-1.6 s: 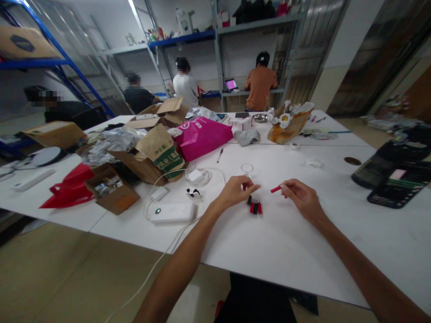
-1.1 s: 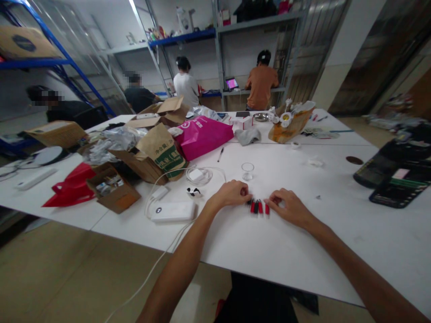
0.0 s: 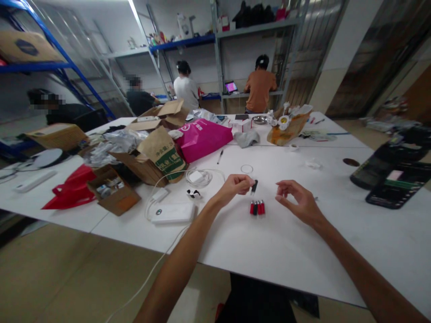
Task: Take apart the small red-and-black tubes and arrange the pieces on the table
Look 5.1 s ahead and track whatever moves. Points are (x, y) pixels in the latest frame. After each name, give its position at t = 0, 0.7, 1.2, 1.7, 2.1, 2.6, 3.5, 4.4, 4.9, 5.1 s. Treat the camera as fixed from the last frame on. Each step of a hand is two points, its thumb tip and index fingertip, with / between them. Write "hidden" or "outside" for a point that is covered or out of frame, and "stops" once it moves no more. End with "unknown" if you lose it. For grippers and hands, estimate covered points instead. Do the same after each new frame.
small black tube: (255, 187) (274, 193) (255, 171) (249, 165) (258, 174) (264, 183) (271, 189) stops
left hand: (256, 184)/(253, 190) (270, 194)/(269, 192) (252, 175)/(251, 171) (247, 170)/(245, 168) (256, 179)/(254, 175) (264, 187)/(260, 183) (269, 193)/(265, 189) stops
right hand: (275, 198)/(277, 188) (274, 198)/(274, 194) (304, 188)/(310, 181) (309, 196)/(314, 197) (298, 183)/(300, 180) (286, 188)/(287, 185) (279, 193)/(278, 190) (278, 194)/(278, 194) (279, 194)/(280, 198) (278, 194)/(278, 191)

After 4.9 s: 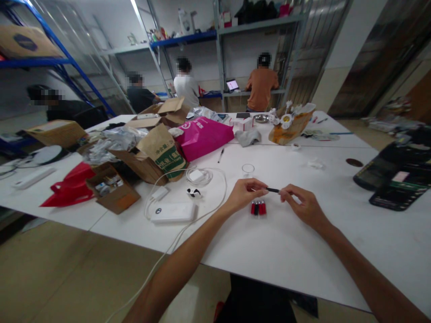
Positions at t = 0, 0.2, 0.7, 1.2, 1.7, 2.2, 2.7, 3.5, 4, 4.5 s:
small black tube: (273, 190) (273, 189) (275, 191) (287, 191) (273, 207) (267, 208) stops
left hand: (270, 193)/(267, 189) (270, 192)/(267, 189) (273, 197)/(270, 194) (254, 172)/(255, 175) (259, 177)/(259, 185) (256, 175)/(257, 183) (238, 168)/(236, 168) (234, 173)/(231, 169) (237, 172)/(234, 169) (258, 187)/(247, 192)
right hand: (281, 194)/(282, 198) (280, 195)/(280, 191) (282, 191)/(282, 192) (289, 188)/(290, 181) (270, 201)/(267, 201) (271, 200)/(269, 202) (299, 182)/(303, 181) (303, 183)/(308, 181) (305, 180)/(309, 178) (295, 182)/(297, 182)

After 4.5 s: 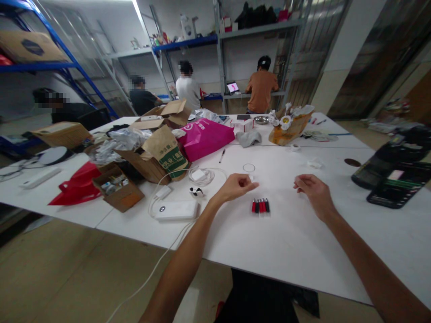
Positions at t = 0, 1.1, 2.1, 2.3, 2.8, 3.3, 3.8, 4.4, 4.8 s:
small black tube: (267, 206) (269, 206) (269, 204) (270, 205) (274, 202) (276, 199) stops
small red tube: (254, 206) (252, 173) (247, 168) (247, 168) (247, 168) hidden hidden hidden hidden
small black tube: (257, 206) (255, 176) (251, 175) (251, 174) (251, 174) hidden hidden hidden hidden
small red tube: (261, 206) (259, 205) (258, 203) (258, 202) (255, 199) hidden hidden hidden hidden
left hand: (258, 185)/(248, 190) (257, 174)/(257, 175) (259, 187)/(258, 178) (266, 210)/(262, 203) (258, 209)/(258, 203) (257, 161)/(254, 160) (254, 168)/(254, 168) (254, 161)/(253, 160) (250, 154)/(248, 154)
right hand: (294, 180)/(296, 180) (266, 211)/(263, 202) (267, 209)/(263, 203) (267, 209)/(265, 203) (269, 205)/(271, 205) (271, 201)/(274, 202) stops

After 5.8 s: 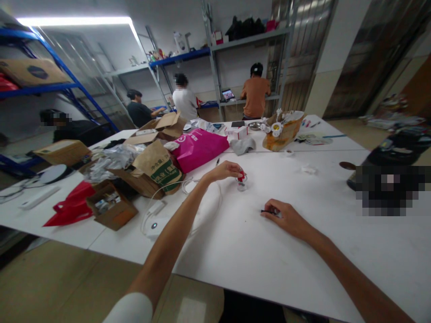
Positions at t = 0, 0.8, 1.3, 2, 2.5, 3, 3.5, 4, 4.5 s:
small black tube: (266, 211) (272, 203) (242, 175) (244, 175) hidden hidden hidden hidden hidden
left hand: (244, 177)/(244, 176) (244, 176)/(242, 170) (239, 181)/(238, 178) (238, 181)/(238, 181) (238, 183)/(240, 178) (239, 179)/(242, 174) (237, 179)/(243, 178) stops
right hand: (262, 214)/(267, 215) (263, 205)/(266, 205) (243, 174)/(245, 171) (241, 177)/(243, 174) (243, 179)/(240, 177) (244, 180)/(242, 179) (243, 180)/(244, 179) (244, 180)/(244, 181) (244, 174)/(244, 175)

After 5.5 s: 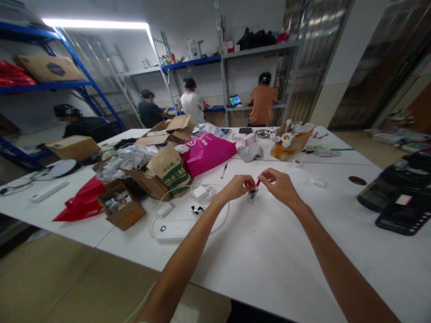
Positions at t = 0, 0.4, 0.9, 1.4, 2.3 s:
right hand: (260, 177)/(261, 178) (259, 177)/(260, 179) (254, 180)/(254, 182) (254, 187)/(254, 188) (256, 185)/(254, 186)

